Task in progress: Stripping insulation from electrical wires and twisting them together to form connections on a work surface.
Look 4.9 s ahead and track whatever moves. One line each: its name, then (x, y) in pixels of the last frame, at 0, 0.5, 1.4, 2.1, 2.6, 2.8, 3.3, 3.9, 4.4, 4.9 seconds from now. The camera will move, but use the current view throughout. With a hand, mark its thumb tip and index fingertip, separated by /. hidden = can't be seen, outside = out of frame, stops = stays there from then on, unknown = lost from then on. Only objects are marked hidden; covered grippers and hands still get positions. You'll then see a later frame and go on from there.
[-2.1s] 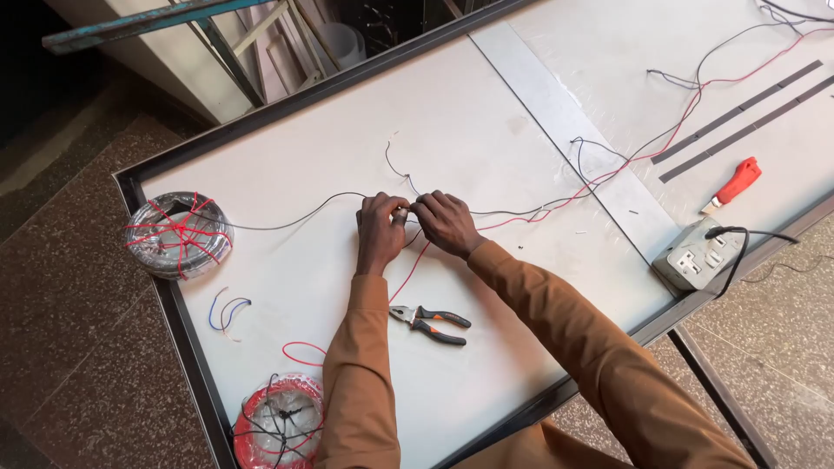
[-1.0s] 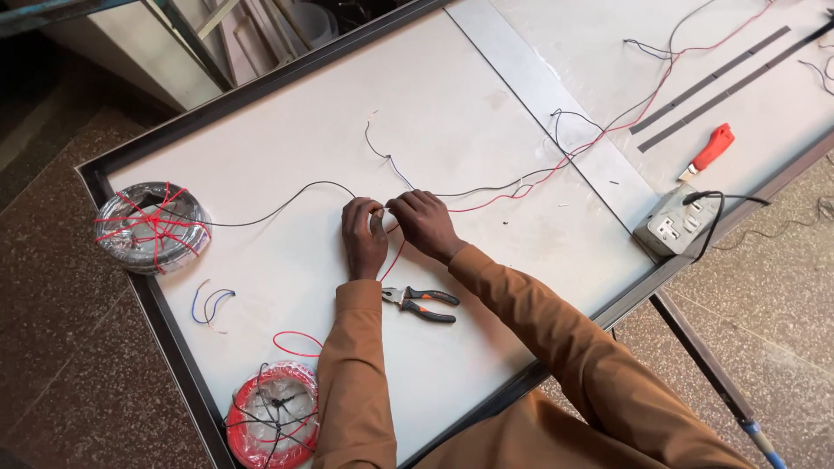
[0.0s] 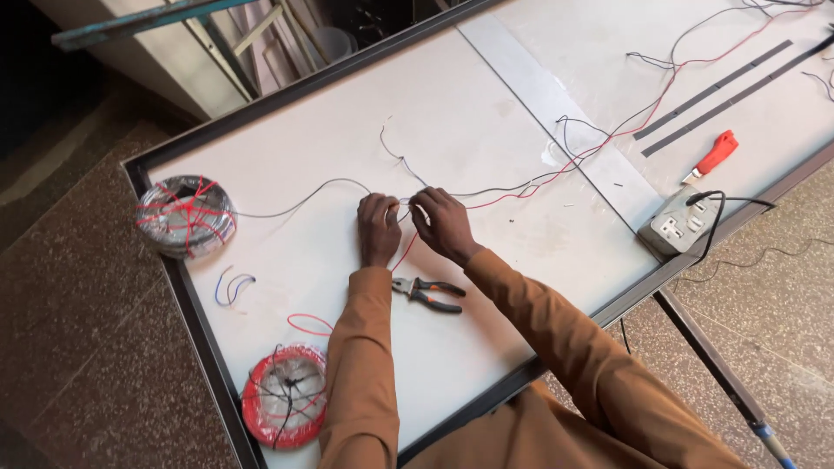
pliers with black and orange handles: (422, 290) (423, 276) (245, 369) (270, 384) (290, 348) (282, 317) (275, 289) (283, 297) (221, 319) (240, 294)
red wire coil: (287, 396) (287, 396) (280, 396) (337, 393) (409, 362) stops
long black wire: (357, 184) (346, 173) (346, 173) (346, 173) (333, 178) (325, 204) (326, 239) (301, 224) (294, 232) (292, 220)
left hand: (395, 202)/(397, 205) (382, 229)/(379, 214) (224, 353)/(237, 335) (253, 234)/(253, 221) (251, 228)/(262, 215) (234, 237)/(238, 243) (206, 263)/(216, 255) (188, 254)/(210, 250) (177, 261)/(192, 256) (175, 253)/(193, 246)
right hand: (412, 208)/(411, 206) (425, 286)/(419, 267) (220, 380)/(233, 351) (270, 389)/(262, 370) (276, 347)/(289, 328) (267, 314)/(284, 297) (258, 286)/(273, 271) (269, 297)/(284, 281) (209, 329)/(212, 314) (229, 305)/(234, 285)

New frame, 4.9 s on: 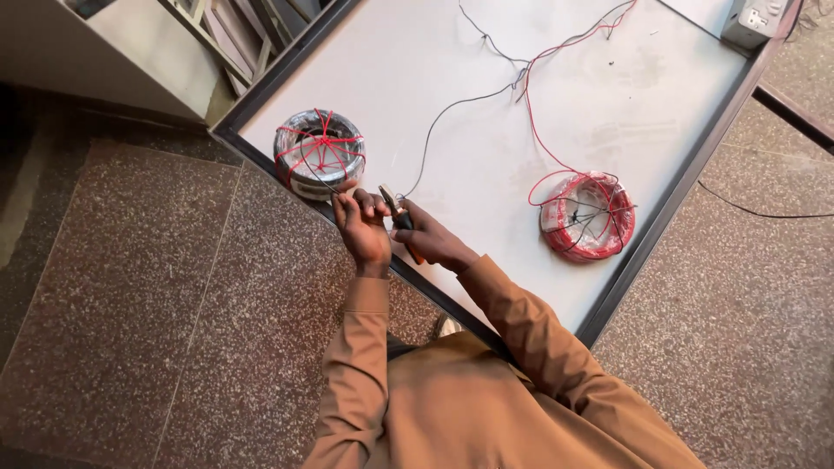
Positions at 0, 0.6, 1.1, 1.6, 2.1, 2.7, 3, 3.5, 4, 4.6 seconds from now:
pliers with black and orange handles: (401, 220) (421, 214) (432, 202) (430, 197) (423, 190) (439, 181) (438, 226) (447, 218) stops
long black wire: (431, 128) (429, 135) (444, 139) (451, 131) (451, 134) (458, 127) (421, 110) (432, 119) (469, 119) (461, 98)
short blue wire piece: (379, 227) (379, 227) (379, 227) (379, 227) (379, 227) (379, 227) (379, 227) (399, 220) (449, 179) (410, 163)
left hand: (340, 196)/(352, 183) (327, 192)/(337, 179) (364, 188)/(373, 173) (367, 171)/(384, 162) (369, 179)/(371, 171) (415, 178)/(420, 179) (388, 160)/(394, 161) (410, 168)/(408, 174) (448, 186)/(448, 183) (422, 164)/(421, 160)
right hand: (394, 235)/(386, 218) (409, 225)/(399, 215) (419, 215)/(404, 201) (417, 215)/(411, 201) (413, 202)/(409, 189) (447, 204)/(434, 171) (456, 245)/(439, 212) (415, 230)/(412, 230) (458, 177)/(453, 171) (429, 147)/(422, 151)

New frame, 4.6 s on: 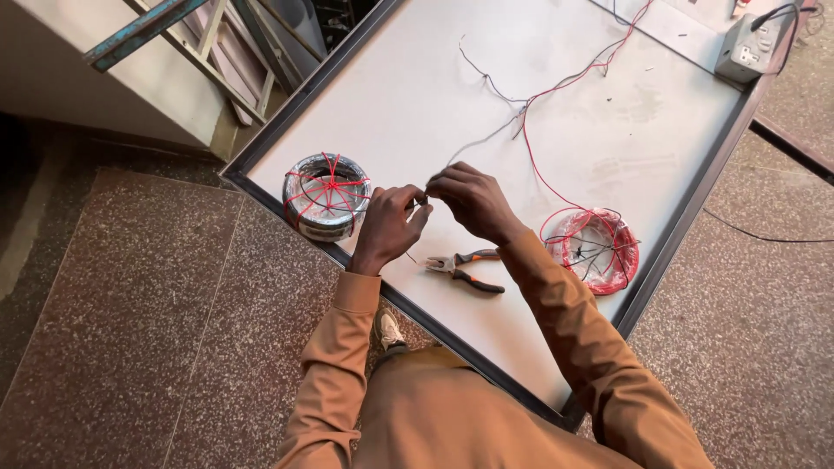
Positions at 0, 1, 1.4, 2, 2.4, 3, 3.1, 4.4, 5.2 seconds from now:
long black wire: (467, 147) (479, 155) (455, 147) (462, 160) (470, 160) (462, 148) (465, 146) (480, 165) (477, 168)
left hand: (428, 207)/(427, 202) (419, 205)/(424, 196) (413, 195)/(419, 191) (413, 199)/(417, 198) stops

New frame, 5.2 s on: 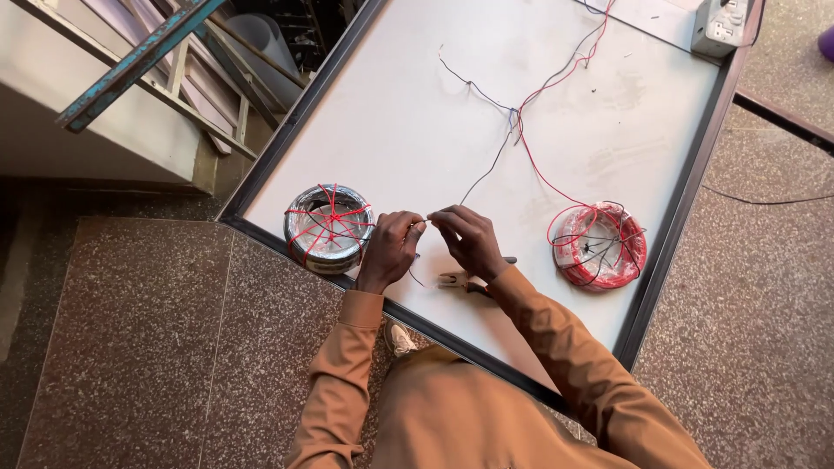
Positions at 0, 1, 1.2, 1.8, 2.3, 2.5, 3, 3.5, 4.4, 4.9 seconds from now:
right hand: (436, 221)/(429, 220) (432, 228)/(439, 234) (435, 236)/(439, 236) (432, 228)/(431, 224) (435, 229)/(431, 232) (430, 226)/(433, 225) (434, 209)/(426, 216) (434, 230)/(430, 230) (432, 231)/(438, 236) (433, 232)/(435, 242)

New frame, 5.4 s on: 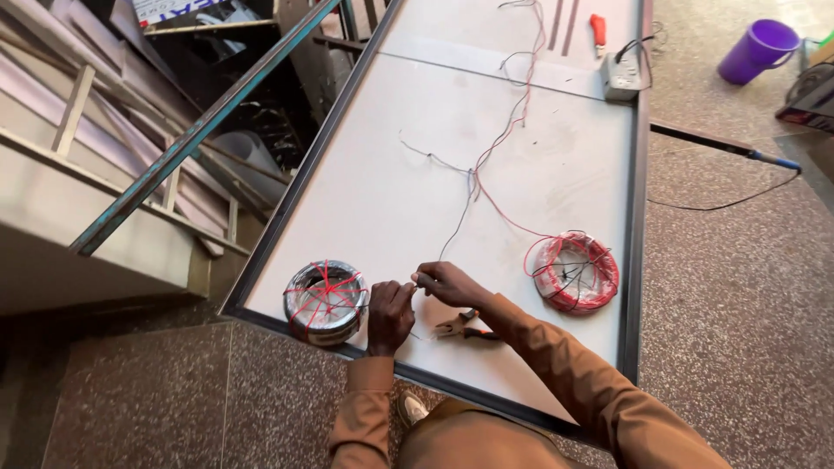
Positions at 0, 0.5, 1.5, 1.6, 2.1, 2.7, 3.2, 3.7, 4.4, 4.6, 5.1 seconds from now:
black wire coil tied with red string: (326, 302) (324, 294) (303, 447) (334, 462) outside outside outside outside outside outside outside
long black wire: (451, 237) (430, 238) (413, 309) (378, 405) (408, 304) outside (390, 450) (376, 426) (368, 349) (406, 354) (447, 285)
short blue wire piece: (414, 285) (390, 292) (427, 304) stops
left hand: (414, 287)/(413, 289) (336, 291)/(335, 283) (301, 467)/(294, 464) outside outside outside outside outside outside outside outside
right hand: (412, 276)/(415, 288) (405, 284)/(401, 282) (426, 321)/(413, 283) (395, 388)/(361, 358) (422, 303)/(412, 304) outside (388, 441)/(398, 456) outside outside outside (461, 336)/(466, 311)

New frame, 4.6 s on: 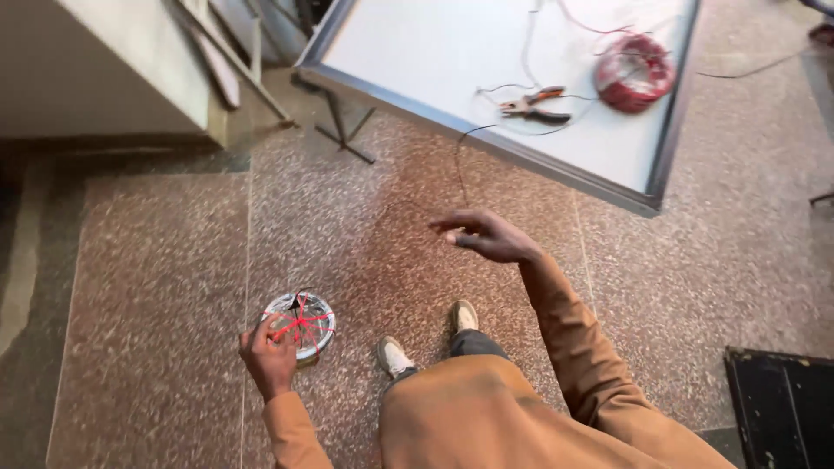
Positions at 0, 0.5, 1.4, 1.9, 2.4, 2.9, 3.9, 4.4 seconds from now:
pliers with black and orange handles: (533, 107) (532, 109) (354, 385) (315, 415) (313, 377) (361, 340) (418, 97) (488, 68)
black wire coil tied with red string: (298, 326) (373, 283) (299, 373) (283, 429) (288, 432) (268, 387) (371, 80) outside
long black wire: (467, 134) (511, 75) (440, 203) (408, 247) (388, 275) (505, 55) stops
left hand: (279, 336)/(278, 313) (369, 284)/(367, 264) (279, 395)/(283, 385) (264, 459)/(269, 451) (270, 465)/(274, 462) (253, 405)/(256, 397) (352, 38)/(336, 32) (425, 18)/(429, 10)
right hand: (447, 241)/(429, 226) (519, 123)/(525, 101) (346, 408)/(345, 391) (304, 430)/(303, 413) (305, 394)/(302, 374) (362, 362)/(340, 357) (408, 84)/(409, 79) (478, 57)/(485, 58)

